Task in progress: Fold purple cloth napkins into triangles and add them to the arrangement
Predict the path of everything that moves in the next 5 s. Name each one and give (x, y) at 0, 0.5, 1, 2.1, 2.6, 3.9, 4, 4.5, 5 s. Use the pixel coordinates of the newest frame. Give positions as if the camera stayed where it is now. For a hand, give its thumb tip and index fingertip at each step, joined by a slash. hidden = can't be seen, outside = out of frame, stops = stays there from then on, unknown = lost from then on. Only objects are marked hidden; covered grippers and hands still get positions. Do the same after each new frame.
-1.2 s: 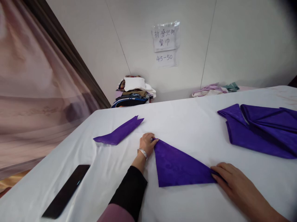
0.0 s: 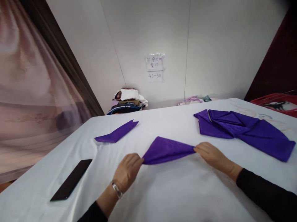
purple cloth napkin: (165, 150) (170, 162) (169, 160) (168, 162) (168, 161) (178, 167) (178, 168) (182, 170) (181, 166)
left hand: (141, 163)/(145, 161) (142, 178)/(147, 178) (141, 177)/(145, 175) (145, 178)/(148, 180) (144, 179)/(148, 182) (167, 189)/(170, 184) (170, 186)/(171, 177) (175, 170)/(179, 173) (172, 165)/(172, 157)
right hand: (199, 152)/(192, 151) (211, 161)/(206, 160) (204, 158)/(204, 162) (193, 173)/(183, 160) (193, 180)/(184, 162) (168, 190)/(163, 185) (172, 195)/(167, 195) (187, 172)/(182, 172) (187, 154)/(187, 154)

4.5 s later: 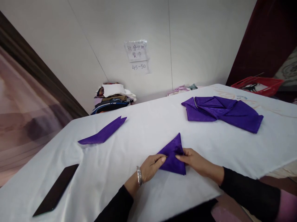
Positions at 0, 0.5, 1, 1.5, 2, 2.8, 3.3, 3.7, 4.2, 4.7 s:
purple cloth napkin: (172, 157) (172, 154) (171, 152) (171, 152) (171, 153) (172, 153) (172, 148) (169, 141) (165, 143) (166, 143)
left hand: (165, 158)/(169, 160) (163, 154)/(163, 147) (161, 152)/(161, 145) (159, 151)/(158, 144) (158, 151)/(158, 143) (157, 151)/(161, 143) (165, 161)/(173, 150) (164, 141)/(165, 139) (161, 139)/(160, 137) (154, 150)/(152, 143)
right hand: (176, 158)/(172, 159) (176, 142)/(176, 142) (174, 135)/(176, 138) (176, 135)/(179, 137) (180, 137)/(181, 138) (184, 138)/(182, 138) (184, 138)/(180, 140) (181, 136)/(175, 136) (177, 138)/(173, 135) (178, 137)/(174, 136)

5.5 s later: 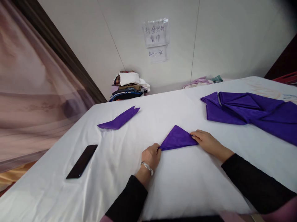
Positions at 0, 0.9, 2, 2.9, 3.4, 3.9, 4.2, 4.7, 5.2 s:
purple cloth napkin: (177, 139) (177, 139) (177, 137) (179, 136) (182, 137) (178, 136) (178, 138) (183, 136) (183, 137)
left hand: (159, 149)/(160, 148) (154, 149)/(158, 145) (180, 151)/(177, 136) (174, 143)/(176, 136) (183, 140)/(181, 130) (180, 142)/(184, 132) (181, 141)/(184, 131) (184, 139)/(181, 129) (185, 139)/(182, 129)
right hand: (193, 136)/(188, 136) (193, 137)/(188, 137) (180, 147)/(177, 132) (188, 150)/(187, 131) unknown

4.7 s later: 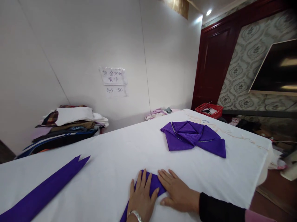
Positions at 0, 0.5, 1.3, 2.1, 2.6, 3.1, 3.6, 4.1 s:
purple cloth napkin: (154, 185) (154, 186) (153, 185) (148, 187) (149, 190) (147, 194) (150, 195) (151, 197)
left hand: (156, 188)/(151, 174) (157, 189)/(152, 174) (157, 188)/(150, 173) (139, 197)/(135, 189) (141, 199)/(135, 205) (142, 207)/(140, 196) (143, 212)/(143, 196) (140, 211)/(141, 196)
right hand: (163, 207)/(157, 176) (166, 203)/(163, 175) (158, 203)/(156, 176) (158, 202)/(157, 176) (159, 204)/(157, 176) (160, 199)/(157, 177) (162, 193)/(159, 169) (160, 191)/(154, 171)

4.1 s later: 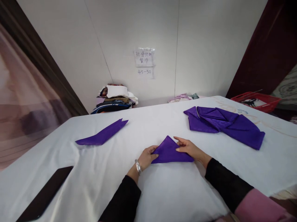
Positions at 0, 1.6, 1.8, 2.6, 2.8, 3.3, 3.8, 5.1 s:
purple cloth napkin: (168, 152) (176, 111) (177, 113) (182, 119) stops
left hand: (161, 156)/(162, 149) (171, 108)/(172, 109) unknown
right hand: (176, 150)/(173, 138) (183, 138)/(181, 131) (182, 139)/(180, 131) (182, 140)/(178, 134) (182, 140)/(178, 134) (182, 139)/(179, 135) (183, 140)/(180, 136) (181, 143)/(181, 140)

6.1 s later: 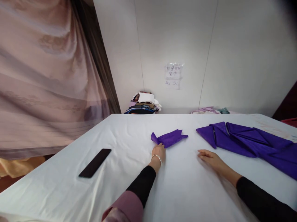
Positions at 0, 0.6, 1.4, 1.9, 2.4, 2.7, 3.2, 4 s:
purple cloth napkin: (168, 139) (170, 141) (169, 147) (169, 151) (166, 148) (164, 148) (164, 143) (170, 150)
left hand: (167, 150)/(165, 146) (169, 147)/(166, 146) (165, 146)/(164, 150) (164, 146)/(162, 152) (157, 146)/(150, 138) (155, 145)/(149, 136) unknown
right hand: (200, 156)/(197, 151) (186, 144)/(183, 142) (176, 152)/(172, 150) (184, 143)/(182, 143) (194, 136)/(193, 137) (189, 137)/(189, 135) (195, 132)/(192, 128) (206, 130)/(204, 129)

